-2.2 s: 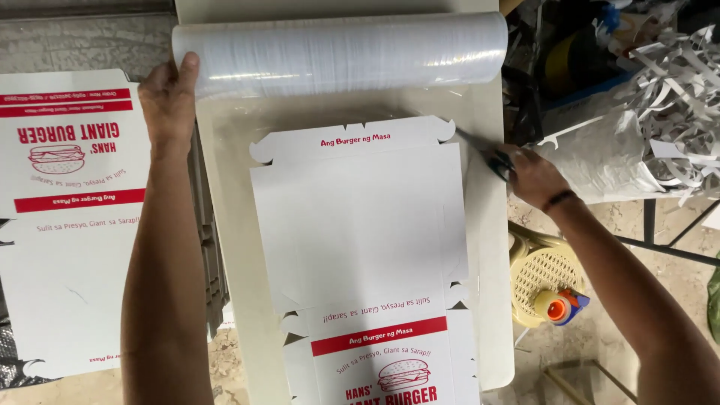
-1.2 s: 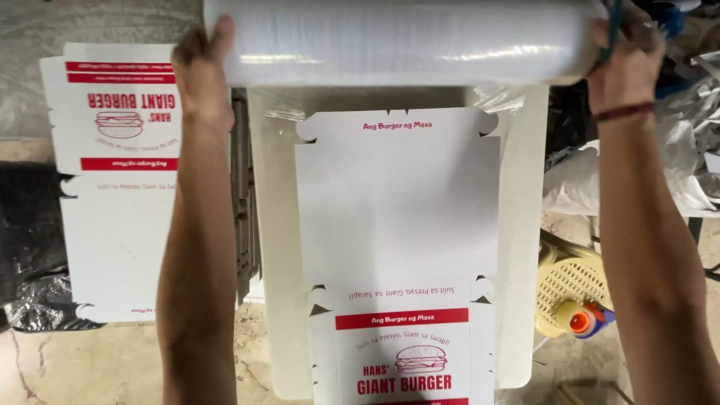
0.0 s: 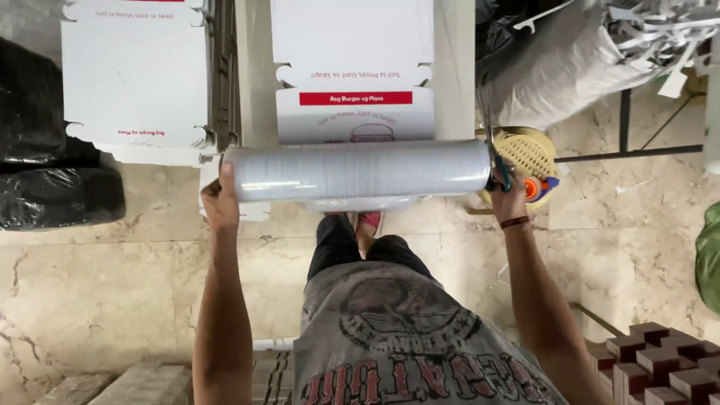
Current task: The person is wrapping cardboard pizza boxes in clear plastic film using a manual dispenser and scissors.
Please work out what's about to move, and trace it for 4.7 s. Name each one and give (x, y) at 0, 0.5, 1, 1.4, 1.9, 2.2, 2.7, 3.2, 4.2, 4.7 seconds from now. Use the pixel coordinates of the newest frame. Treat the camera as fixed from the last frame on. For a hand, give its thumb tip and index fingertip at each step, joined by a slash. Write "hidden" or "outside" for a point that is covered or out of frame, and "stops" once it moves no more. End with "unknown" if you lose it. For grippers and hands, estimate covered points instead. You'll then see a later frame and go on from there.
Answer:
roll of clear plastic film: (360, 171) (361, 207) (355, 240) (362, 238) (354, 228) (349, 237) (352, 245) (353, 251) (351, 342) (320, 341)
teal-handled scissors: (495, 155) (503, 193) (486, 229) (470, 223) (492, 235) (519, 237) (458, 220) (388, 229) (295, 267) (183, 84)
left hand: (233, 167)/(242, 192) (286, 249)/(300, 237) (302, 264)/(332, 236) (326, 262)/(342, 243) (359, 234)/(352, 234) (356, 242)/(351, 236) (357, 258)/(355, 242) (354, 264)/(358, 246) (316, 317)/(339, 293) (252, 265)/(281, 244)
right hand: (494, 170)/(497, 162) (497, 208)/(503, 203) (483, 233)/(485, 233) (473, 233)/(475, 232) (499, 247)/(492, 234) (530, 250)/(516, 233) (479, 237)/(461, 216) (406, 241)/(393, 229) (316, 269)/(296, 267) (190, 97)/(195, 92)

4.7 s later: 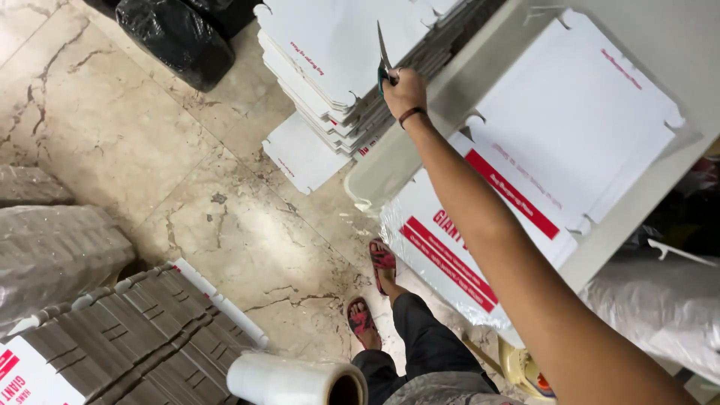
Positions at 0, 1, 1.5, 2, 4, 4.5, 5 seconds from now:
roll of clear plastic film: (297, 382) (346, 346) outside outside outside stops
teal-handled scissors: (386, 63) (362, 68) stops
blue and orange tape dispenser: (538, 380) (538, 380) (538, 380) (538, 380) hidden (593, 189) hidden
left hand: (302, 257)/(332, 254) (340, 288)/(373, 293) outside (334, 402)/(324, 397) (368, 333)/(357, 319) (370, 265)/(362, 236) (373, 260)/(382, 242)
right hand: (383, 78)/(389, 78) (399, 385)/(390, 321) outside outside unknown

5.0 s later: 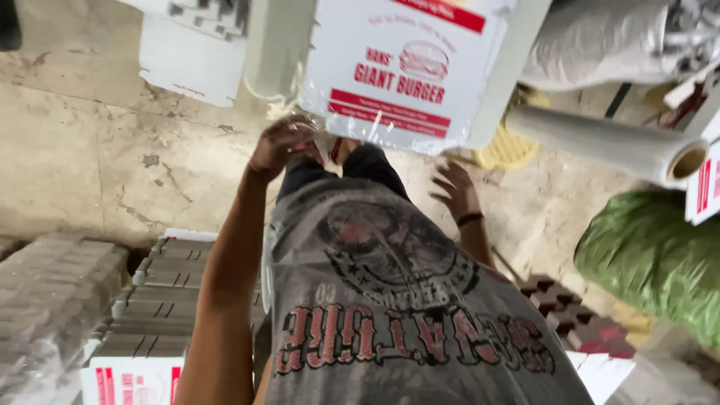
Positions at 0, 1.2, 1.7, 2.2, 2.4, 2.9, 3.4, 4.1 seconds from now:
stack of flat white and red burger boxes: (411, 51) (411, 51) outside outside outside outside stops
sheet of clear plastic film: (377, 129) (379, 138) (383, 131) (374, 109) (374, 105) (385, 89) (391, 79) (386, 61)
left hand: (311, 147)/(310, 126) (300, 119)/(292, 111) (296, 92)/(300, 97) (299, 98)/(306, 91) (292, 93)/(298, 89) outside outside (264, 0)/(278, 6)
right hand: (459, 170)/(453, 163) (443, 151)/(445, 157) (374, 138)/(376, 132) (287, 111)/(289, 92) (291, 108)/(293, 86) (291, 106)/(285, 74) (290, 16)/outside outside

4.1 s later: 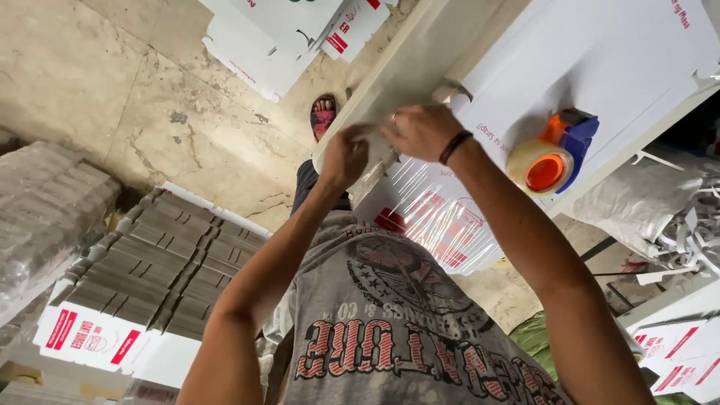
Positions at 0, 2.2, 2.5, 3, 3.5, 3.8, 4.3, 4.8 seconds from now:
sheet of clear plastic film: (444, 208) (510, 134) (512, 137) (501, 130) (544, 141) (524, 136) (512, 137) (538, 140)
left hand: (373, 144)/(380, 143) outside outside outside outside (685, 85)/outside (678, 61)/(690, 50) outside/(703, 89)
right hand: (387, 131)/(403, 130) outside outside outside (697, 116)/(704, 111) (669, 113)/(665, 94) (680, 98)/(674, 104) (689, 92)/(688, 87)

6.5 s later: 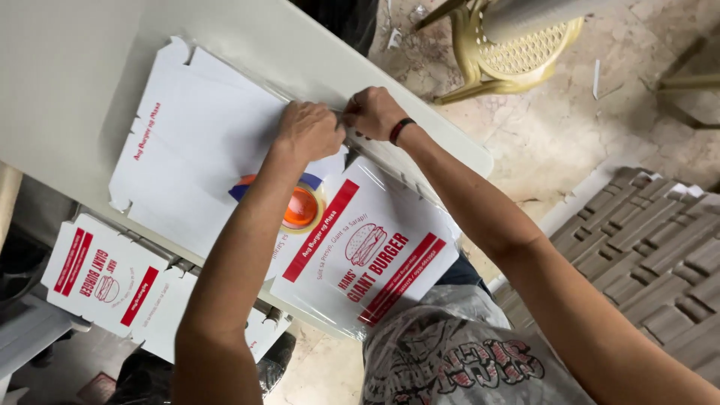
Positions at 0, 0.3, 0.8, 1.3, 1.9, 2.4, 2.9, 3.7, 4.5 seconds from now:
sheet of clear plastic film: (287, 197) (290, 198) (292, 197) (293, 199) (293, 194) (296, 201) stops
left hand: (338, 123)/(325, 127) (334, 128)/(323, 135) (339, 135)/(327, 134) (350, 143)/(326, 136) (370, 139)/(369, 134) (426, 204)/(409, 188) (429, 201)/(411, 188) (401, 150)/(410, 149) (403, 156)/(411, 157)
right hand: (343, 115)/(347, 114) (352, 114)/(353, 118) (335, 101)/(346, 113) (330, 100)/(340, 110) (396, 155)/(396, 145) (414, 166)/(416, 162) (445, 189)/(434, 179) (446, 171)/(446, 167) (425, 174)/(436, 166)

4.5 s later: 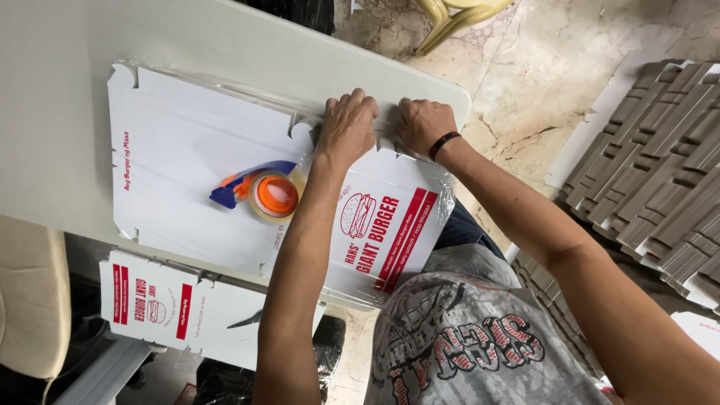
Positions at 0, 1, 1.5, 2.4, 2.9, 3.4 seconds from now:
blue and orange tape dispenser: (264, 190) (264, 190) (264, 190) (255, 202) (364, 326) (357, 362)
left hand: (365, 117)/(374, 116) (403, 146)/(398, 153) (350, 95)/(338, 105) (279, 290)/(270, 282) (361, 332)/(359, 312) (428, 314)/(428, 310)
right hand: (399, 130)/(408, 119) (406, 139)/(415, 139) (373, 120)/(402, 139) (267, 201)/(266, 160) (377, 288)/(351, 321) (360, 335)/(349, 348)

